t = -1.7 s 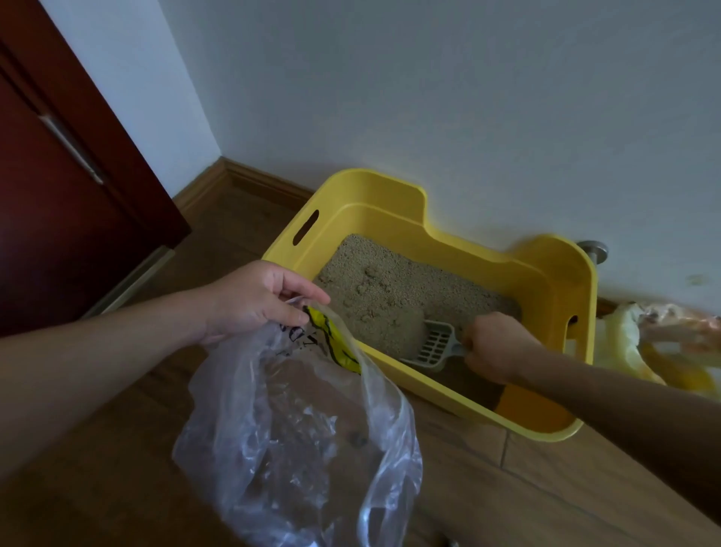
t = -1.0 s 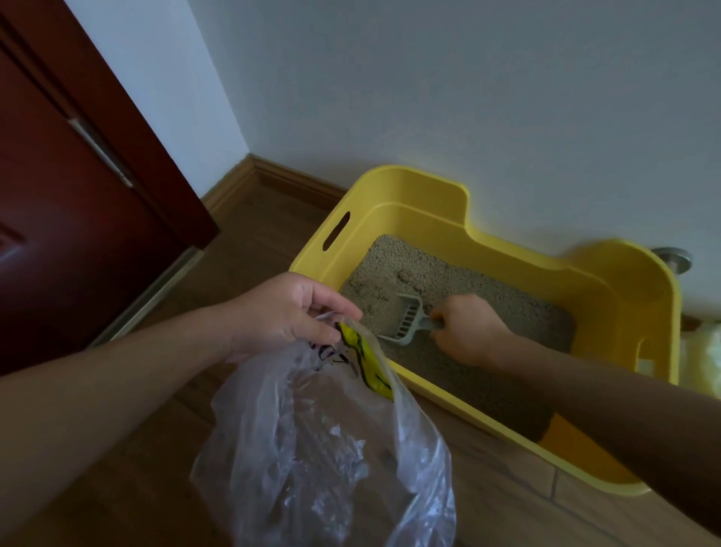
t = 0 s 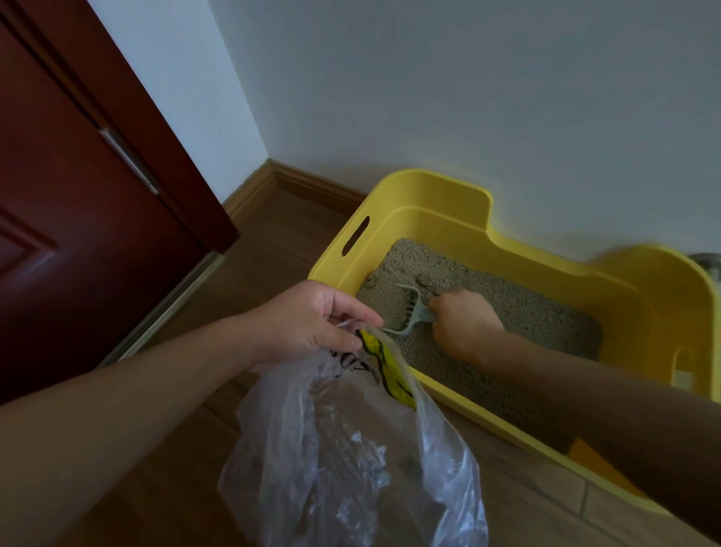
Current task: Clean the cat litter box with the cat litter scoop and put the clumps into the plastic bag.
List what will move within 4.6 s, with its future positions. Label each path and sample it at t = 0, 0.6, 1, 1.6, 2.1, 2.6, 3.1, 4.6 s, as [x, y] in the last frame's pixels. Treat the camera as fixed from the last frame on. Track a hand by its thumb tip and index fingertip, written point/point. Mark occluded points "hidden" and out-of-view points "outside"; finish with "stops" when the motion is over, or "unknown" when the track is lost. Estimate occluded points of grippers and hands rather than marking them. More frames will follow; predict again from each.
light blue slotted litter scoop: [410, 310] [408, 310] [399, 309] [425, 313] [449, 331] [477, 392] [395, 483] [434, 402]
clear plastic bag with yellow print: [356, 449] [356, 450] [355, 450] [360, 474] [362, 491] [363, 487] [354, 497] [357, 497]
left hand: [357, 351]/[381, 324] [357, 351]/[383, 324] [356, 350]/[381, 324] [351, 363]/[376, 339] [350, 371]/[369, 351] [342, 378]/[373, 347] [331, 382]/[378, 350] [364, 364]/[381, 346]
right hand: [445, 316]/[442, 321] [442, 324]/[437, 324] [434, 327]/[432, 325] [473, 333]/[467, 333] [509, 354]/[501, 354] [563, 420]/[540, 399] [466, 459]/[446, 456] [518, 430]/[491, 402]

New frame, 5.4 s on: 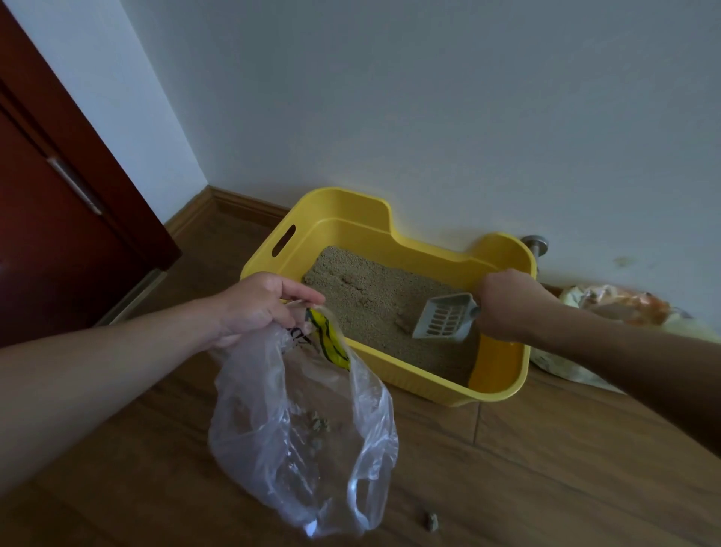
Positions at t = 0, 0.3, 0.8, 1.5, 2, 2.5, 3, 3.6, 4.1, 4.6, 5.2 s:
light blue slotted litter scoop: [451, 317] [465, 327] [450, 332] [382, 312] [347, 296] [338, 294] [334, 291] [328, 289] [343, 283] [361, 288] [344, 391]
clear plastic bag with yellow print: [304, 417] [306, 416] [306, 412] [299, 402] [294, 394] [294, 393] [294, 394] [295, 394] [294, 397] [290, 412] [287, 438]
left hand: [289, 329]/[323, 307] [291, 330]/[325, 308] [291, 325]/[322, 302] [286, 327]/[317, 301] [282, 330]/[317, 304] [283, 330]/[315, 304] [281, 330]/[315, 303] [282, 330]/[313, 303] [281, 330]/[315, 302] [262, 337]/[298, 308] [263, 342]/[300, 311]
right hand: [480, 309]/[492, 320] [492, 317]/[499, 322] [474, 322]/[478, 327] [412, 315]/[405, 321] [376, 299]/[367, 306] [362, 301]/[354, 301] [359, 301]/[352, 298] [358, 300]/[350, 293] [379, 295]/[368, 287] [406, 297]/[392, 286] [409, 378]/[382, 373]

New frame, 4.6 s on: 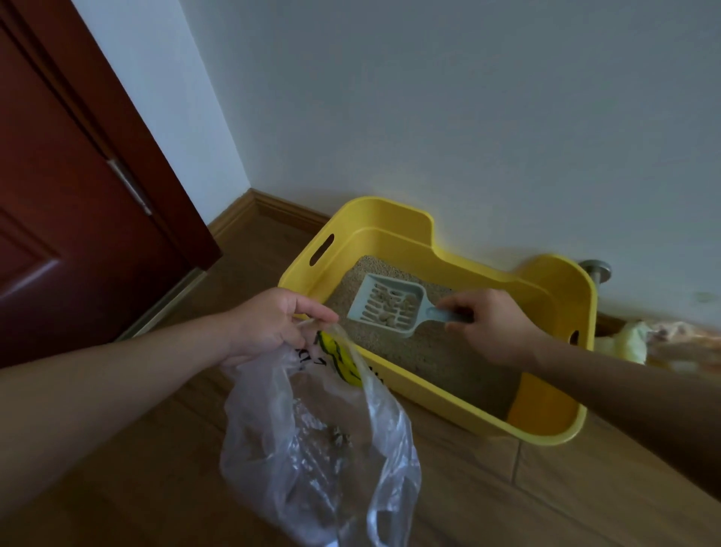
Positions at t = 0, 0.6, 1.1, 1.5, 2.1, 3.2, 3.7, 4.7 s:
light blue slotted litter scoop: [401, 306] [382, 420] [344, 434] [334, 414] [342, 409] [472, 361] [448, 375] [369, 330]
clear plastic bag with yellow print: [322, 433] [317, 459] [316, 458] [318, 458] [315, 454] [322, 443] [320, 437] [319, 421]
right hand: [450, 320]/[434, 306] [454, 414]/[423, 405] [399, 397]/[384, 406] [387, 401]/[396, 411] [410, 397]/[403, 410] [513, 354]/[515, 368] [475, 375]/[479, 384] [395, 337]/[391, 342]

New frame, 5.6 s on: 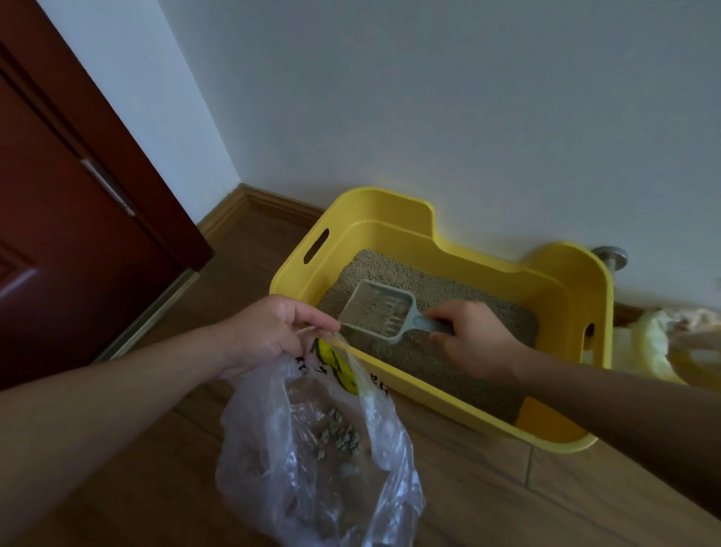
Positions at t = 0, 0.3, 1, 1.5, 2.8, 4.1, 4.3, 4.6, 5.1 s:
light blue slotted litter scoop: [392, 314] [401, 310] [406, 333] [373, 428] [338, 401] [428, 333] [463, 324] [473, 325] [436, 310]
clear plastic bag with yellow print: [321, 444] [318, 449] [319, 461] [316, 474] [313, 467] [320, 457] [326, 454] [328, 444] [326, 426]
left hand: [297, 360]/[336, 333] [292, 358]/[331, 331] [289, 365]/[331, 333] [288, 365]/[331, 335] [284, 366]/[325, 335] [291, 362]/[332, 330] [300, 356]/[340, 327] [313, 347]/[348, 320] [316, 347]/[352, 318]
right hand: [436, 330]/[424, 325] [450, 328]/[435, 319] [471, 349]/[453, 333] [449, 422]/[420, 412] [410, 389]/[404, 402] [499, 339]/[478, 334] [525, 332]/[507, 335] [517, 330]/[509, 340] [471, 310]/[461, 317]

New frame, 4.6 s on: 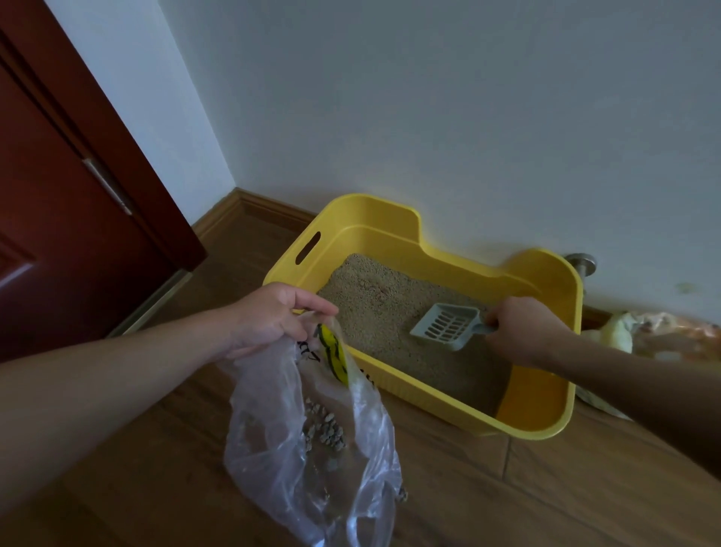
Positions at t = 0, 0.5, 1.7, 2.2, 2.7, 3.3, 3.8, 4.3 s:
light blue slotted litter scoop: [454, 325] [421, 311] [374, 282] [367, 281] [373, 287] [406, 303] [398, 317] [367, 394]
clear plastic bag with yellow print: [314, 433] [312, 416] [306, 392] [306, 398] [309, 410] [304, 433] [303, 441] [304, 449]
left hand: [302, 342]/[336, 316] [305, 342]/[340, 315] [300, 343]/[340, 319] [301, 343]/[341, 317] [305, 343]/[341, 317] [290, 350]/[326, 321] [283, 354]/[316, 318] [271, 366]/[313, 315]
right hand: [494, 329]/[487, 338] [453, 311]/[444, 318] [400, 288]/[390, 284] [397, 292]/[386, 286] [412, 300]/[401, 295] [450, 317]/[437, 309] [455, 326]/[438, 318] [434, 390]/[410, 380]

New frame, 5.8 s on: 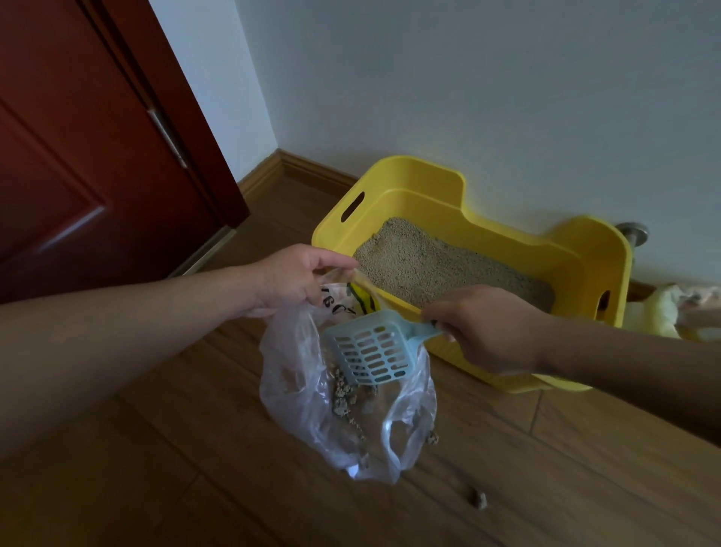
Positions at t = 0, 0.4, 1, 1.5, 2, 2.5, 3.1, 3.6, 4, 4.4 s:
light blue slotted litter scoop: [381, 345] [390, 335] [455, 273] [449, 254] [402, 240] [402, 242] [404, 244] [417, 248] [423, 275] [405, 331]
clear plastic bag with yellow print: [346, 386] [345, 381] [347, 371] [346, 348] [345, 342] [345, 337] [346, 344] [345, 359] [344, 375] [350, 388]
left hand: [314, 309]/[356, 267] [316, 302]/[351, 262] [323, 298]/[357, 257] [337, 283]/[371, 251] [336, 287]/[368, 257] [334, 286]/[369, 259] [336, 285]/[372, 258] [325, 288]/[362, 252] [313, 303]/[354, 260] [319, 308]/[357, 264]
right hand: [449, 328]/[427, 332] [458, 326]/[452, 328] [509, 286]/[489, 279] [492, 258]/[475, 262] [439, 241]/[428, 250] [434, 255]/[424, 246] [442, 258]/[431, 249] [464, 258]/[453, 247] [485, 284]/[468, 272] [470, 328]/[449, 318]

